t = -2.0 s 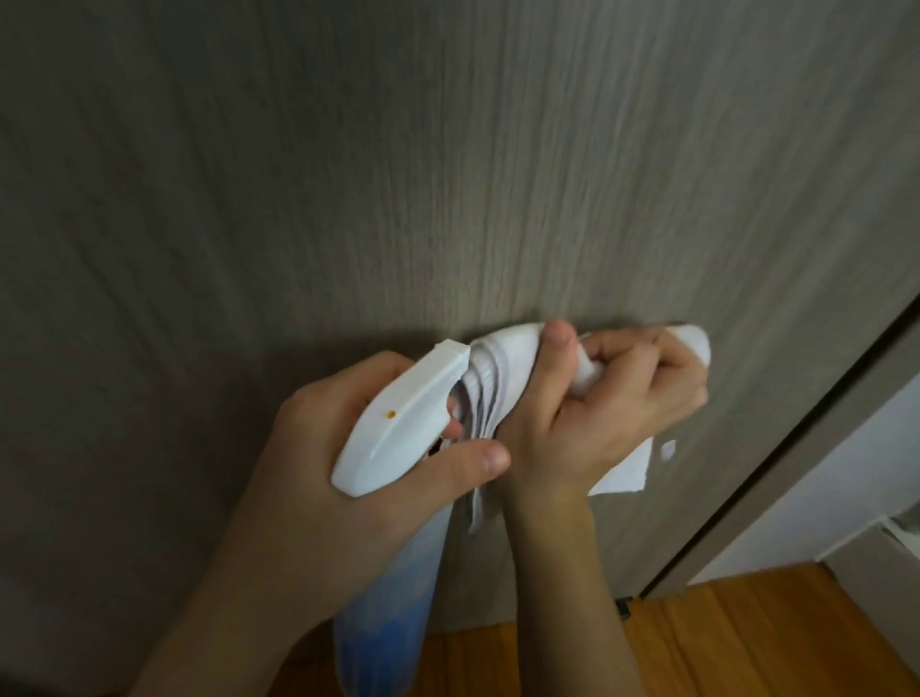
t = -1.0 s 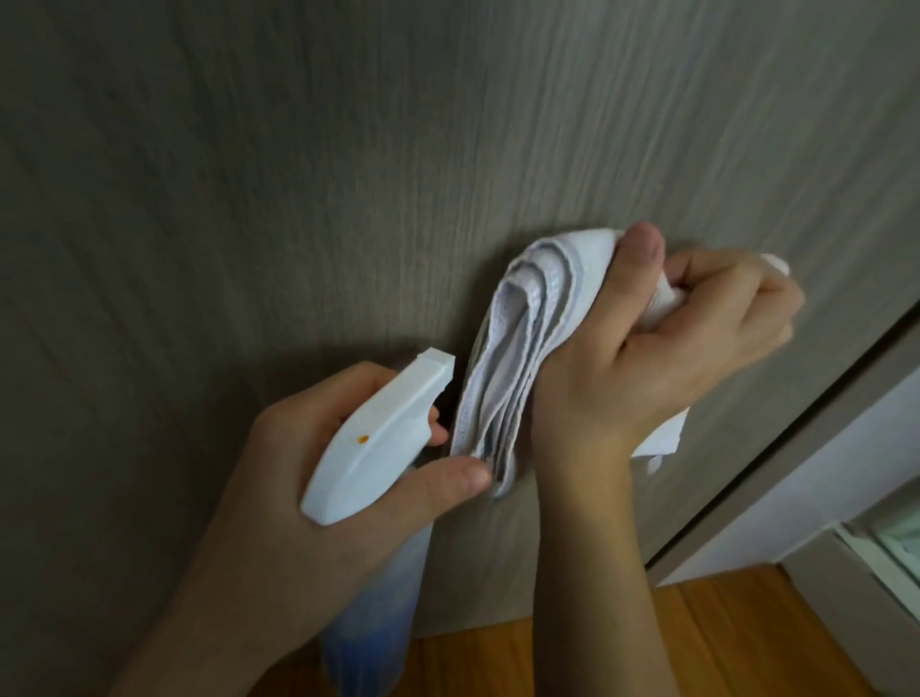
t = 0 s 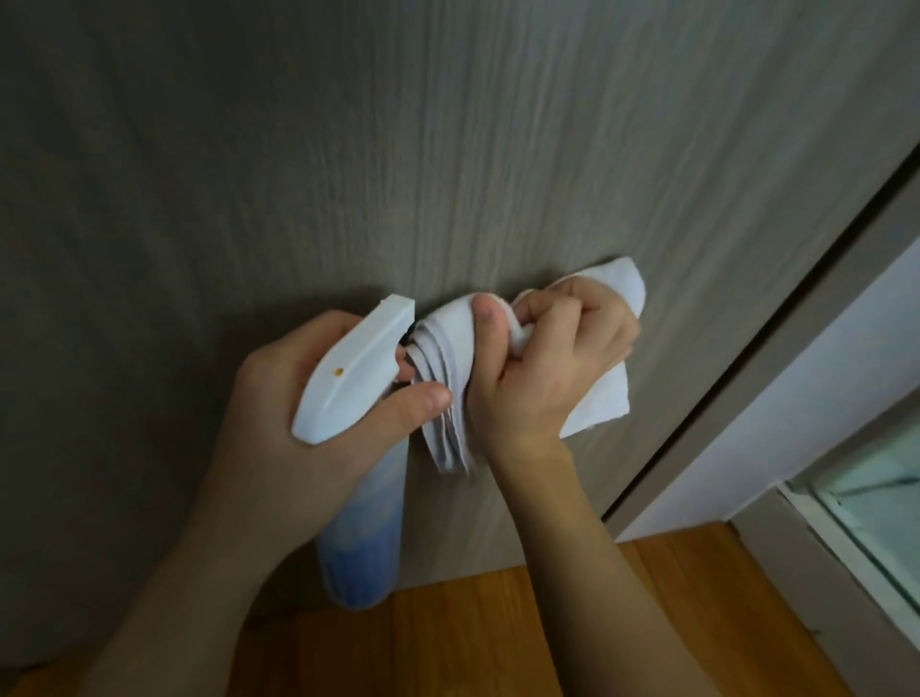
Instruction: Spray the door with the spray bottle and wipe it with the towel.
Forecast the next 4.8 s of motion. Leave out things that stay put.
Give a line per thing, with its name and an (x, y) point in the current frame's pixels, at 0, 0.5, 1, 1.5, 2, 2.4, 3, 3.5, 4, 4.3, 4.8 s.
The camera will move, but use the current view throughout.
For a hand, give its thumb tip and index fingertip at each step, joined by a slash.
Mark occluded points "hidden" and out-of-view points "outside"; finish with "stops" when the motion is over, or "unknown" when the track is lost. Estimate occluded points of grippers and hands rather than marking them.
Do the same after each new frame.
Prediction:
spray bottle with white trigger and blue liquid: (362, 467) (362, 465) (361, 463) (541, 494) (595, 477) (580, 512) (573, 525) (548, 511) (531, 504) (528, 495) (523, 513)
folded white towel: (517, 359) (535, 354) (554, 348) (766, 320) (728, 310) (736, 317) (738, 314) (703, 342) (627, 420) (634, 397) (615, 425)

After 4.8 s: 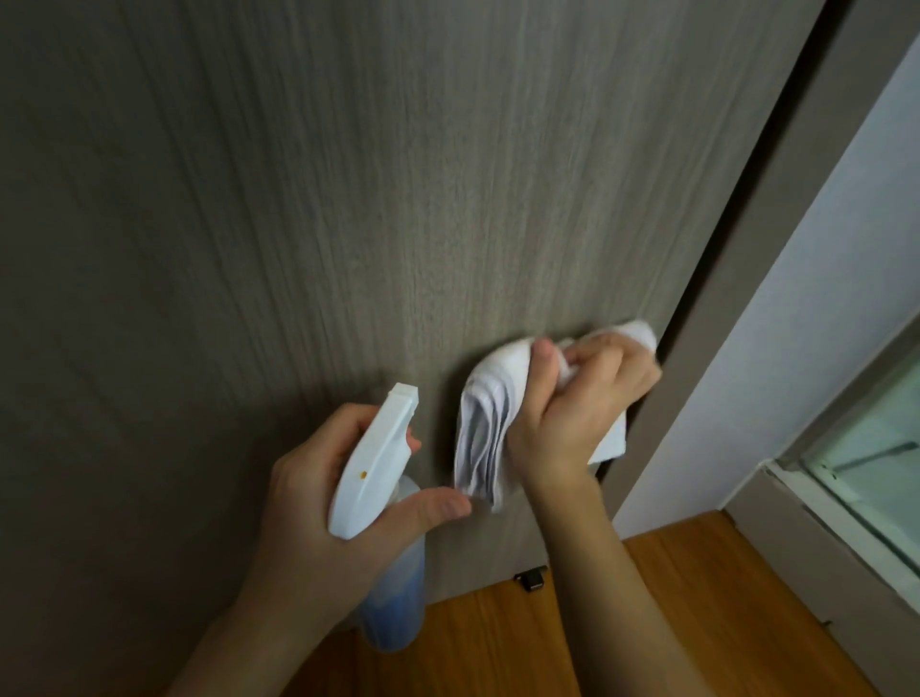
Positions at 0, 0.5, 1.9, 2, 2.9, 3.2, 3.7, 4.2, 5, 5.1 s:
spray bottle with white trigger and blue liquid: (384, 525) (364, 510) (395, 573) (398, 574) (373, 572) (314, 583) (189, 644) (128, 650) outside outside
folded white towel: (535, 410) (546, 371) (521, 503) (518, 484) (509, 478) (478, 412) (435, 517) (383, 459) (296, 425) (293, 465)
left hand: (464, 501)/(417, 434) (437, 486)/(397, 423) (469, 576)/(418, 495) (468, 575)/(420, 497) (454, 577)/(403, 493) (390, 572)/(345, 493) (252, 624)/(244, 537) (197, 619)/(195, 530) (59, 568)/(58, 467) outside/(0, 502)
right hand: (552, 338)/(569, 358) (533, 315)/(597, 277) (583, 455)/(568, 463) (579, 428)/(577, 442) (539, 422)/(550, 435) (480, 335)/(515, 362) (484, 459)/(490, 473) (345, 394)/(406, 409) (184, 388)/(245, 383) (185, 450)/(220, 443)

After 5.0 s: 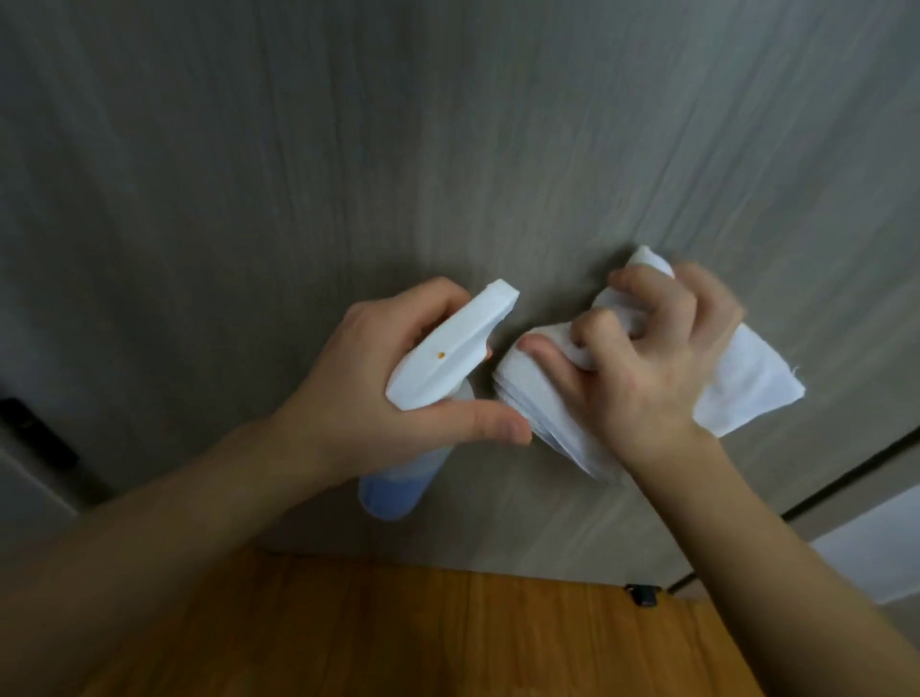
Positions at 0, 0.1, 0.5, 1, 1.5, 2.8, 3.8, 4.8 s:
spray bottle with white trigger and blue liquid: (428, 405) (382, 417) (246, 537) (223, 508) (175, 546) (79, 532) outside outside
folded white towel: (632, 374) (596, 407) (566, 412) (516, 375) (487, 415) (420, 453) (316, 430) (171, 379)
left hand: (530, 424)/(480, 351) (478, 446)/(439, 365) (326, 544)/(319, 468) (297, 500)/(295, 433) (258, 535)/(258, 461) (150, 504)/(161, 437) (61, 522)/(72, 463) outside/(11, 468)
right hand: (534, 318)/(596, 327) (494, 368)/(538, 371) (476, 383)/(494, 382) (397, 364)/(439, 348) (387, 394)/(407, 386) (359, 474)/(353, 418) (258, 439)/(249, 382) (110, 382)/(82, 328)

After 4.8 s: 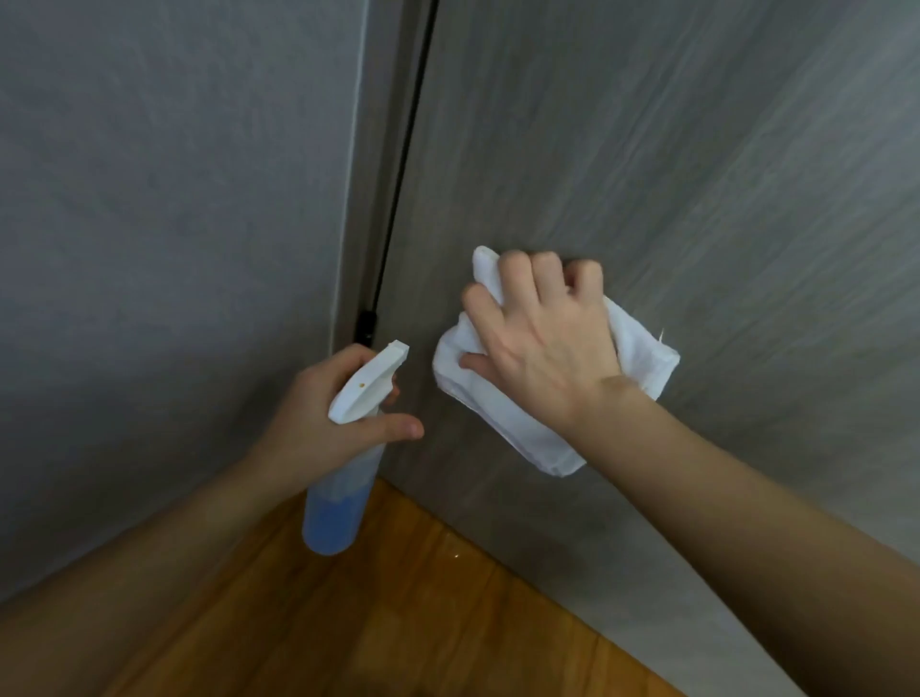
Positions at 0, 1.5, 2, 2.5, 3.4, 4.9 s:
spray bottle with white trigger and blue liquid: (349, 453) (293, 427) (306, 423) (314, 407) (733, 140) hidden
folded white towel: (543, 366) (436, 412) (427, 378) (452, 375) outside outside
left hand: (419, 427)/(400, 386) (353, 386)/(345, 363) (358, 392)/(348, 363) (370, 374)/(355, 346) outside/(761, 70) unknown
right hand: (481, 342)/(502, 292) (400, 377)/(434, 363) (408, 340)/(466, 352) (440, 333)/(494, 348) unknown

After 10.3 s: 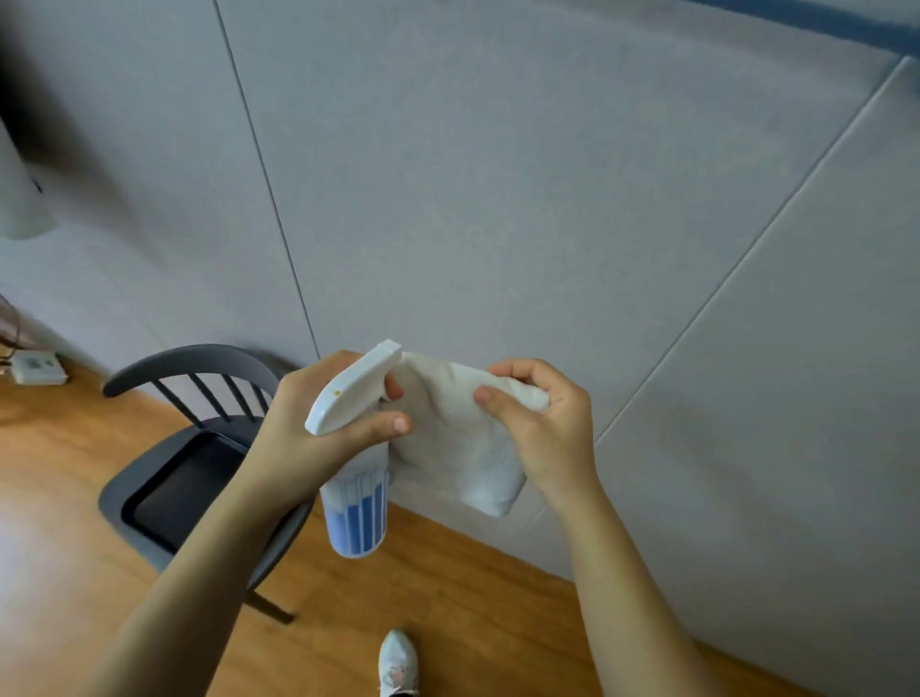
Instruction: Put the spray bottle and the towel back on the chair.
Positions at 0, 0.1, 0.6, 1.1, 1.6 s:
spray bottle with white trigger and blue liquid: (354, 460) (338, 425) (249, 344) (58, 343) (5, 366)
folded white towel: (460, 428) (440, 398) (340, 337) (143, 358) (82, 379)
left hand: (406, 413)/(398, 392) (386, 384)/(380, 367) (287, 318)/(297, 310) (94, 330)/(127, 321) (44, 353)/(76, 334)
right hand: (476, 389)/(487, 381) (457, 367)/(467, 358) (362, 315)/(366, 304) (188, 337)/(184, 328) (117, 359)/(110, 346)

